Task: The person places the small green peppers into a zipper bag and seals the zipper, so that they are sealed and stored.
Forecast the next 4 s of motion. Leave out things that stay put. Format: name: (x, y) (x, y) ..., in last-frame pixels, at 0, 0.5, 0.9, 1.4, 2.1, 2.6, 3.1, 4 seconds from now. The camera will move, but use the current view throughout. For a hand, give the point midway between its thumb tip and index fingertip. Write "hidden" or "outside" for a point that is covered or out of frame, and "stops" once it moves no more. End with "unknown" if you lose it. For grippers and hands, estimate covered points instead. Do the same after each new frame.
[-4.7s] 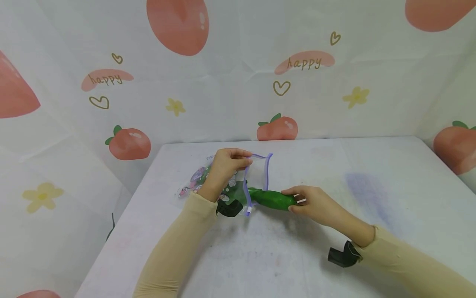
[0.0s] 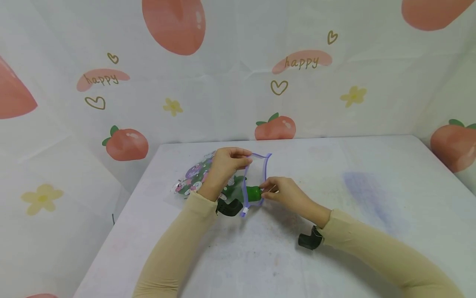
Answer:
right hand: (259, 194) (258, 195) (255, 196) (253, 198) (256, 197) (261, 194) (260, 191) (261, 184)

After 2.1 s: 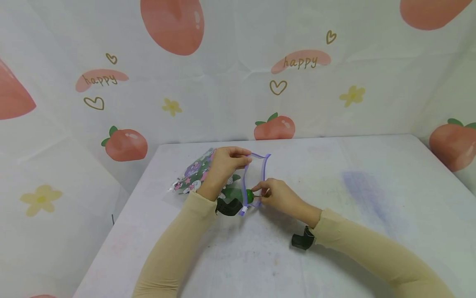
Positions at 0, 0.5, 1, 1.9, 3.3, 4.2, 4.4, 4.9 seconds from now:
small green pepper: (245, 195) (246, 192) (246, 191) (246, 190) (247, 185) stops
right hand: (255, 197) (260, 194) (259, 191) (261, 184) (261, 173) (258, 175) stops

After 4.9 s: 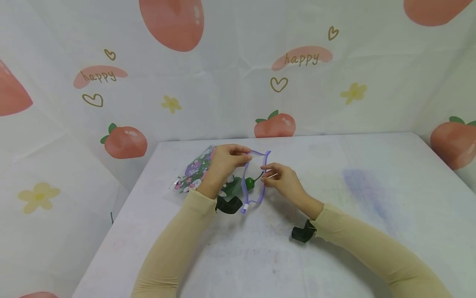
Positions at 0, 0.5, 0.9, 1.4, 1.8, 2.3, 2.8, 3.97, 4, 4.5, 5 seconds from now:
left hand: (249, 155) (249, 155) (249, 155) (249, 154) (249, 154) (249, 153) (249, 152) (249, 152) (249, 153) (247, 163) (249, 203)
right hand: (259, 175) (260, 175) (261, 175) (262, 174) (262, 183) (258, 198) (252, 211) (247, 211) (247, 211) (250, 207) (255, 201)

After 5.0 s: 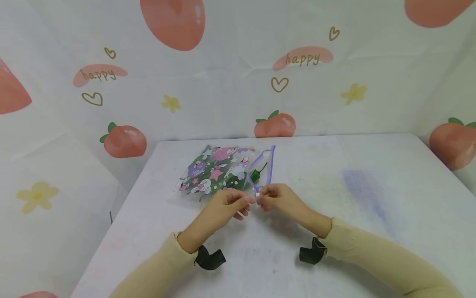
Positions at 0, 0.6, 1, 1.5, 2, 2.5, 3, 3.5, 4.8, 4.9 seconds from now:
right hand: (255, 201) (256, 201) (256, 201) (256, 202) (256, 197) (253, 190) (253, 185) (255, 181) (261, 172) (263, 170)

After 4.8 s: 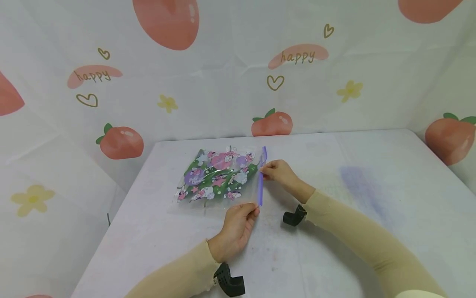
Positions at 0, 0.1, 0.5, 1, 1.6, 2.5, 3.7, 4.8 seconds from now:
small green pepper: (251, 171) (251, 171) (251, 170) (253, 170) (255, 170) (262, 174) (281, 174) hidden
clear cartoon-printed bag with purple zipper: (222, 175) (223, 175) (223, 176) (226, 177) (228, 177) (234, 182) (253, 183) hidden
left hand: (255, 206) (255, 207) (253, 208) (254, 210) (256, 212) (251, 202) (201, 171) unknown
right hand: (260, 171) (262, 169) (263, 163) (267, 156) (269, 153) (272, 154) (292, 154) unknown

